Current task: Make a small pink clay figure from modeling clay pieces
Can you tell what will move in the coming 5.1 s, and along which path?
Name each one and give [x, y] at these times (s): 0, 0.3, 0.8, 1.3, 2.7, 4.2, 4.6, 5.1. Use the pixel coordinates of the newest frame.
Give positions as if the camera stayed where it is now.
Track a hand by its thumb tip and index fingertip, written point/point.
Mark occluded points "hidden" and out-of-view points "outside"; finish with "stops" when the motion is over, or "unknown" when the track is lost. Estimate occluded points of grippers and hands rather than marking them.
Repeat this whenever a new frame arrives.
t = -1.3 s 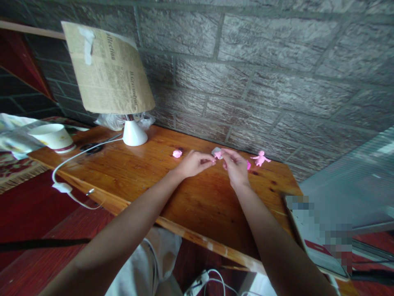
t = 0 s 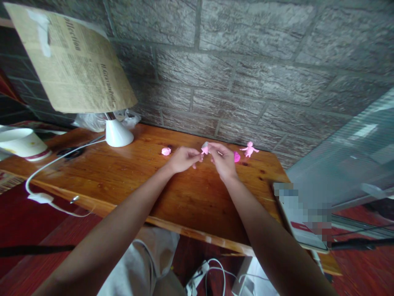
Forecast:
left hand: [204, 157]/[202, 162] [204, 156]/[203, 160] [204, 159]/[206, 156] [202, 158]/[203, 159] [202, 158]/[205, 156] [205, 154]/[203, 154] [205, 154]/[204, 154] [201, 148]/[199, 148]

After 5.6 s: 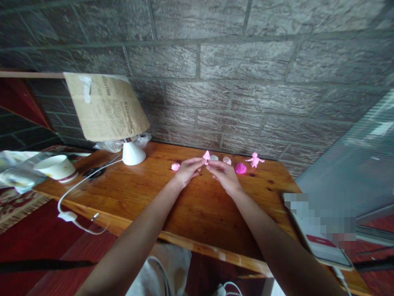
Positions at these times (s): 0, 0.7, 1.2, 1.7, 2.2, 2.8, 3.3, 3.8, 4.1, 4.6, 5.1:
small pink clay umbrella-shaped piece: [206, 156] [205, 156] [206, 156] [221, 163] [219, 163] [245, 158] [269, 151] [269, 155] [268, 155] [267, 158] [265, 159]
left hand: [207, 162]/[206, 161] [207, 161]/[206, 161] [209, 162]/[206, 160] [221, 167]/[216, 159] [218, 167]/[214, 159] [218, 169]/[215, 163] [217, 169]/[216, 164] stops
right hand: [206, 166]/[206, 163] [210, 166]/[211, 164] [214, 174]/[215, 176] [234, 163]/[230, 162] [217, 172]/[216, 168] [240, 163]/[240, 164] [265, 156]/[267, 158] [265, 159]/[269, 160] [262, 162]/[267, 161] [260, 164]/[263, 163] [260, 165]/[261, 163]

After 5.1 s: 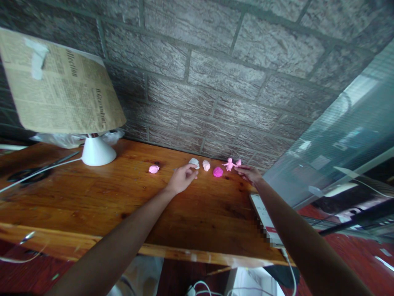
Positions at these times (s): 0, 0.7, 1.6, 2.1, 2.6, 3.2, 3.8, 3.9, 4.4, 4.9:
small pink clay umbrella-shaped piece: [238, 164] [238, 163] [243, 167] [247, 166] [247, 167] [203, 167] [195, 174] [195, 175] [194, 174] [200, 166]
pink clay human figure: [230, 165] [230, 165] [230, 165] [232, 163] [236, 159] [183, 180] [179, 184] [177, 186] [177, 183] [186, 167]
left hand: [199, 173]/[198, 170] [198, 173]/[198, 170] [207, 172]/[206, 170] [234, 168]/[232, 163] [235, 162]/[235, 160] [182, 186]/[184, 181] [179, 190]/[171, 173] [178, 191]/[169, 173] [181, 190]/[165, 170] [188, 173]/[175, 151]
right hand: [234, 169]/[235, 168] [233, 169]/[235, 167] [238, 172]/[240, 172] [241, 170]/[242, 171] [242, 170]/[243, 170] [200, 175]/[201, 173] [192, 183]/[195, 179] [191, 184]/[195, 181] [193, 181]/[192, 178] [199, 173]/[196, 172]

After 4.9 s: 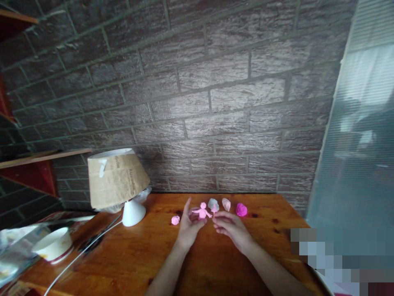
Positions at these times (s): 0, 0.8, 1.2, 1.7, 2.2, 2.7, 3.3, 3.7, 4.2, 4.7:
pink clay human figure: [203, 212] [202, 217] stops
left hand: [204, 220]/[190, 198] [207, 225]/[199, 206] [207, 224]/[200, 207] [205, 224]/[200, 207] [204, 224]/[201, 208] [204, 223]/[201, 209] [205, 224]/[201, 209] [208, 226]/[201, 207] stops

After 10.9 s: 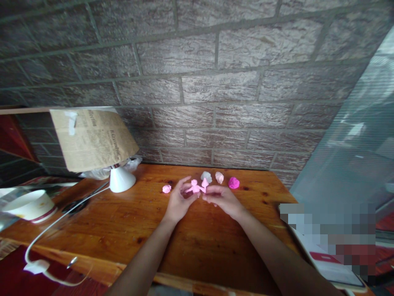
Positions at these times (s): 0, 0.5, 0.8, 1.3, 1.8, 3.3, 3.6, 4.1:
right hand: [201, 198]/[202, 195] [213, 183]/[211, 182] [205, 198]/[204, 186] [204, 199]/[203, 187] [202, 199]/[202, 188] [206, 190]/[204, 186] [206, 190]/[205, 184] [206, 196]/[205, 183]

